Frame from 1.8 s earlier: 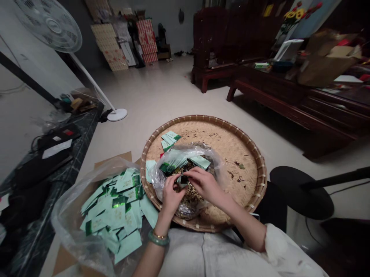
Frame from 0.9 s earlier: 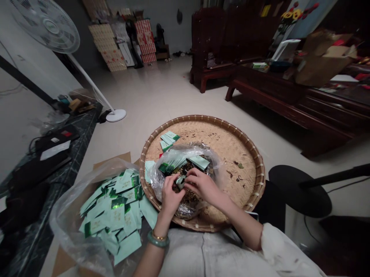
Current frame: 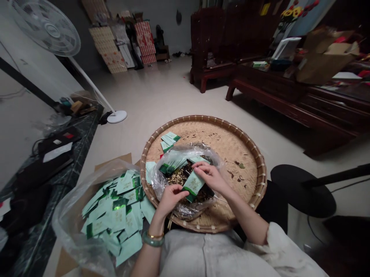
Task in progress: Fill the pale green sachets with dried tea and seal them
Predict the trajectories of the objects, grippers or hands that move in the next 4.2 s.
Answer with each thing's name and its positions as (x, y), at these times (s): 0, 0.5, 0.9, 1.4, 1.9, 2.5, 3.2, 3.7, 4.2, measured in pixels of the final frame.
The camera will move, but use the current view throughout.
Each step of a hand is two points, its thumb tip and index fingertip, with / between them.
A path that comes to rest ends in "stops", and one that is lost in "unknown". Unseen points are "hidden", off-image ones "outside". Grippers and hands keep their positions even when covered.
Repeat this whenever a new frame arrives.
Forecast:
pale green sachet: (193, 185) (188, 179) (190, 178) (188, 189) (187, 194) (184, 189) stops
black handheld heat sealer: (204, 184) (204, 184) (204, 184) (204, 184) (204, 184) (195, 180) (198, 177) (194, 177) (197, 175)
left hand: (189, 193)/(186, 194) (191, 196)/(187, 192) (194, 192)/(189, 183) (187, 183)/(187, 181) (182, 179)/(184, 183) (190, 186)/(188, 183) (191, 189)/(190, 187) (184, 181)/(189, 185) (183, 181)/(185, 190)
right hand: (194, 170)/(196, 178) (196, 173)/(204, 180) (192, 177)/(193, 171) (191, 181)/(194, 179) (190, 182)/(193, 185) (197, 182)/(195, 171) (201, 186)/(194, 173) (196, 182)/(192, 176) (200, 182)/(195, 175)

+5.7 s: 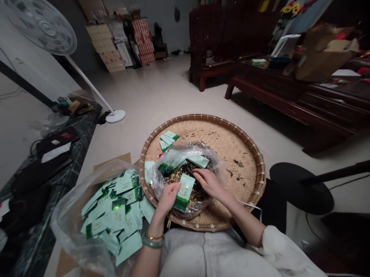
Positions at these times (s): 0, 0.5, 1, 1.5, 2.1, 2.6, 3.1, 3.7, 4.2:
pale green sachet: (184, 192) (151, 175) hidden hidden hidden hidden hidden hidden hidden
pale green sachet: hidden hidden hidden hidden hidden hidden (195, 163) (196, 163) (192, 185)
black handheld heat sealer: (195, 175) (196, 185) stops
left hand: (184, 184)/(183, 194) (143, 180)/(152, 169) (156, 177)/(161, 169) (150, 172)/(150, 166) (148, 173)/(150, 171) (149, 174)/(152, 172) unknown
right hand: (194, 176)/(191, 173) (199, 163)/(197, 161) (201, 166)/(201, 165) (201, 167)/(201, 162) (201, 170)/(199, 161) (198, 169)/(198, 166) (199, 170)/(198, 167) (201, 171)/(200, 169) (197, 180)/(194, 181)

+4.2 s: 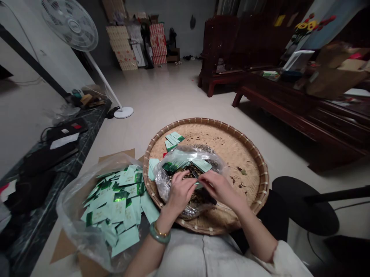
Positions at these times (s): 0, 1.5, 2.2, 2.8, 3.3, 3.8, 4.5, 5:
pale green sachet: (197, 185) (193, 189) (191, 189) (194, 186) (192, 192) (182, 184) (172, 182) (172, 182)
left hand: (196, 186)/(199, 179) (188, 186)/(190, 182) (182, 184)/(186, 181) (190, 196)/(192, 179) (189, 198)/(193, 184) (181, 190)/(177, 179) (176, 189)/(168, 178) (175, 188)/(168, 178)
right hand: (203, 180)/(198, 181) (198, 187)/(197, 184) (197, 192)/(192, 186) (198, 184)/(192, 188) (194, 188)/(192, 192) (198, 190)/(195, 191) (194, 189)/(185, 176) (196, 196)/(186, 181)

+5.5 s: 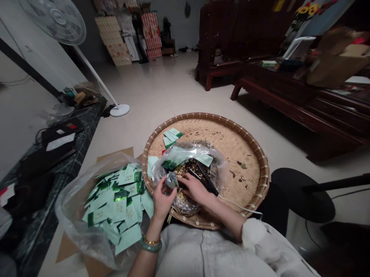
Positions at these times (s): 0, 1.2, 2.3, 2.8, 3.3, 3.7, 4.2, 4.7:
pale green sachet: (172, 180) (185, 181) (184, 182) (184, 181) (172, 177) (172, 177) (182, 177) (183, 178)
left hand: (174, 187)/(166, 177) (183, 188)/(184, 175) (185, 187)/(184, 176) (184, 188)/(183, 175) (176, 180)/(168, 170) (177, 181)/(169, 171) (181, 183)/(179, 171) (183, 184)/(182, 172)
right hand: (185, 192)/(176, 180) (197, 183)/(191, 179) (192, 180)/(188, 175) (192, 175)/(188, 173) (188, 182)/(182, 179) (185, 183)/(182, 184) (192, 173)/(187, 166) (193, 170)/(189, 170)

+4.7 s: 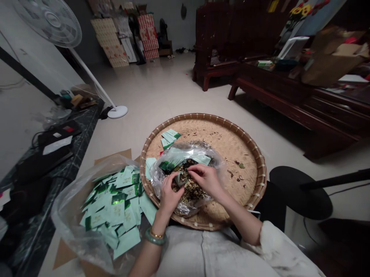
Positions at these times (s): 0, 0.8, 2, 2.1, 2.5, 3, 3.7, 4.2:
pale green sachet: (180, 179) (183, 183) (186, 191) (188, 193) (185, 191) (182, 190) stops
left hand: (180, 186)/(179, 174) (183, 187)/(180, 174) (184, 192)/(189, 187) (183, 193)/(189, 187) (182, 193)/(187, 186) (183, 193)/(186, 185) stops
right hand: (190, 172)/(186, 172) (188, 183)/(186, 183) (194, 195)/(192, 193) (195, 196)/(193, 194) (195, 191)/(195, 192) (195, 186)/(194, 188) (191, 195)/(189, 193) (194, 192)/(195, 193)

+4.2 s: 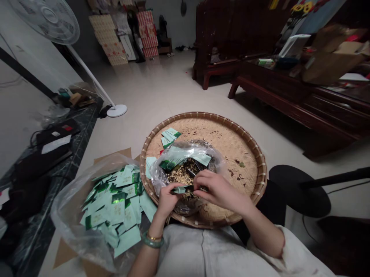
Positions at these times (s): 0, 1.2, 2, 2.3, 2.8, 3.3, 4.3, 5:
pale green sachet: (180, 190) (186, 189) (186, 190) (188, 192) (182, 190) (174, 188) (187, 190) (187, 195)
left hand: (182, 192)/(185, 186) (190, 191)/(189, 184) (189, 195)/(188, 182) (185, 194)/(188, 182) (185, 194)/(184, 181) (180, 191)/(177, 179) (191, 195)/(187, 184) (189, 185)/(189, 191)
right hand: (195, 191)/(196, 192) (188, 179)/(190, 180) (192, 193)/(195, 193) (196, 193)/(197, 194) (198, 189)/(194, 191) (199, 182)/(195, 182) (183, 173)/(192, 179) (185, 172)/(190, 180)

